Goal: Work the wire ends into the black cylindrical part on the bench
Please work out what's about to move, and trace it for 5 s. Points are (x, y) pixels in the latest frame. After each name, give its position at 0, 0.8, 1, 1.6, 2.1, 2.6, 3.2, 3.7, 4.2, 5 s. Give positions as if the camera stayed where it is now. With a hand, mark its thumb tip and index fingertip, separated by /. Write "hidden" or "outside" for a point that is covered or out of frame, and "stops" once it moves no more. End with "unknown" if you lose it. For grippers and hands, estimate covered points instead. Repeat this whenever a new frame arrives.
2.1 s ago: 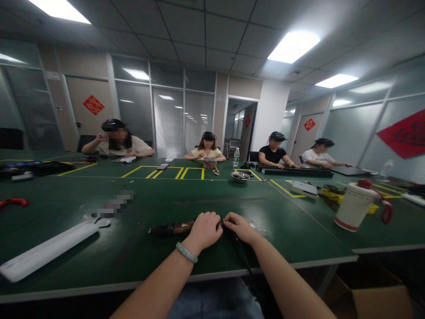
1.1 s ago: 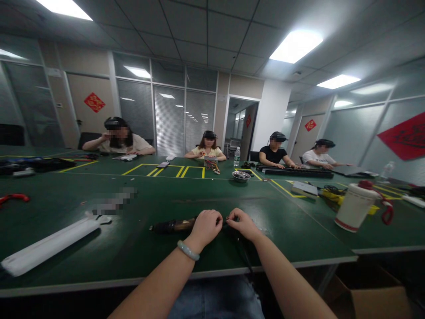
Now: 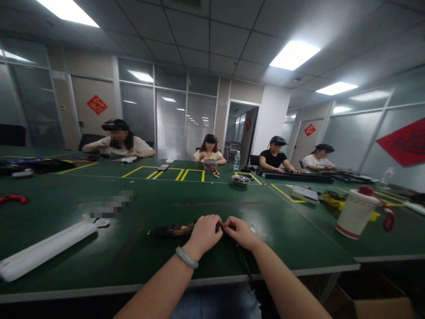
black cylindrical tool: (185, 230) (184, 230) (184, 230) (184, 230) (181, 229) (179, 231) (180, 231) (185, 225) (188, 225) (191, 224)
left hand: (220, 228)/(220, 226) (219, 225)/(219, 227) (219, 226)/(219, 227) (215, 220)/(215, 220) (213, 218)/(209, 220) (216, 225)/(211, 221) (214, 227)/(212, 222) (212, 226)/(215, 217) (215, 226)/(215, 220) (223, 225)/(223, 223)
right hand: (225, 228)/(225, 229) (226, 227)/(227, 228) (226, 226)/(227, 228) (234, 212)/(235, 217) (227, 221)/(229, 225) (227, 222)/(230, 226) (229, 220)/(232, 224) (229, 221)/(231, 225) (228, 226)/(229, 227) (231, 228)/(231, 228)

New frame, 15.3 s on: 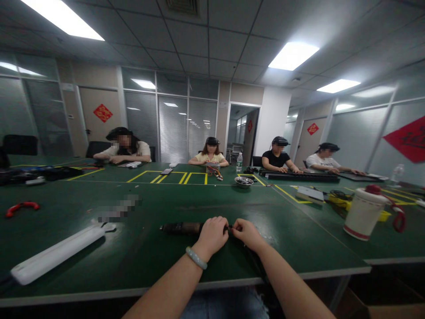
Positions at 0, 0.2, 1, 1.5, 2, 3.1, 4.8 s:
black cylindrical tool: (195, 229) (194, 229) (195, 229) (194, 229) (193, 229) hidden (323, 223)

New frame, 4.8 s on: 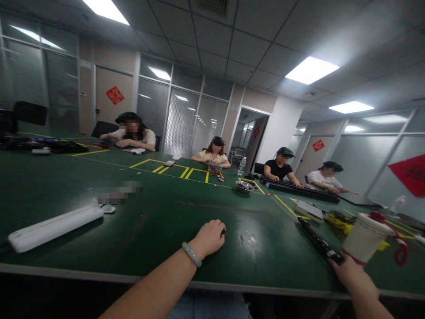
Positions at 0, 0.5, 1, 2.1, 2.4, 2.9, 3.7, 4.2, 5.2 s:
black cylindrical tool: (320, 242) (305, 239) (290, 237) (180, 222) stops
black cable with wire ends: hidden hidden hidden (233, 256) (240, 269) (232, 260) (235, 269) (235, 268) (234, 266)
left hand: (223, 236)/(226, 232) (224, 236)/(226, 232) (223, 236)/(225, 231) (213, 212)/(214, 214) (215, 221)/(216, 223) (209, 231)/(213, 225) (214, 231)/(213, 228) stops

